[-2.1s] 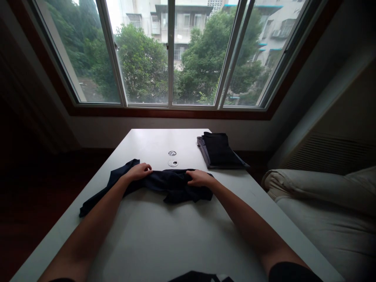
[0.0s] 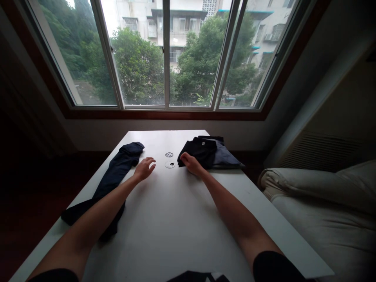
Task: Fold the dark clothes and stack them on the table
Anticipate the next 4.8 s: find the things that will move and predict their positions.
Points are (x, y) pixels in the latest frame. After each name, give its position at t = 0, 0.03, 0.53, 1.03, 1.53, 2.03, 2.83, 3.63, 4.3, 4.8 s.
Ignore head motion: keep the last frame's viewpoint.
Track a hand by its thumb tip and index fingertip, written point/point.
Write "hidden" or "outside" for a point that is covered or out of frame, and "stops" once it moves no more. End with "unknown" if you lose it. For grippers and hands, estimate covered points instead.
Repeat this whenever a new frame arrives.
black pants: (199, 152) (195, 157) (170, 187) (150, 185) (152, 224) (161, 208) (113, 179) (117, 160) stops
slate blue-gray pants: (224, 154) (224, 154) (224, 154) (224, 154) (224, 154) (224, 154) (224, 154) (214, 147) (163, 204) (159, 219)
left hand: (154, 164)/(156, 162) (156, 164)/(157, 162) (157, 176)/(160, 172) (98, 158)/(111, 165) (164, 207)/(165, 190) (150, 226)/(165, 201) (126, 199)/(126, 201) (149, 183)/(149, 185) (153, 196)/(163, 189) (155, 216)/(155, 219)
right hand: (182, 160)/(181, 161) (177, 164)/(176, 165) (180, 163)/(178, 163) (176, 169)/(175, 163) (166, 177)/(171, 167) (181, 160)/(182, 159) (189, 152)/(191, 149) (194, 151)/(193, 151) (178, 167)/(177, 166) (166, 173)/(170, 163)

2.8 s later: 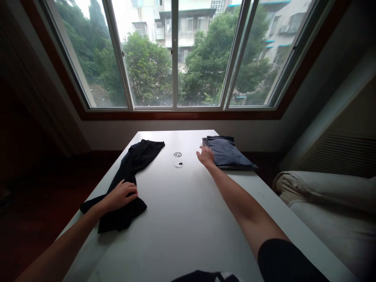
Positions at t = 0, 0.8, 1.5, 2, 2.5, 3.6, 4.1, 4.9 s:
black pants: (126, 176) (128, 160) stops
slate blue-gray pants: (228, 153) (227, 146) (174, 202) (170, 217) (166, 219) (132, 174) (125, 175) (121, 182)
left hand: (138, 196)/(138, 199) (160, 182)/(160, 184) (163, 194)/(173, 189) (167, 214)/(166, 217) (180, 215)/(186, 188) (166, 183)/(169, 178) (160, 159)/(159, 154) (156, 171)/(158, 166)
right hand: (198, 153)/(200, 149) (204, 152)/(203, 151) (188, 167)/(187, 166) (175, 173)/(179, 163) (191, 160)/(192, 162) (184, 166)/(182, 167) (181, 171)/(180, 172) (182, 169)/(180, 170)

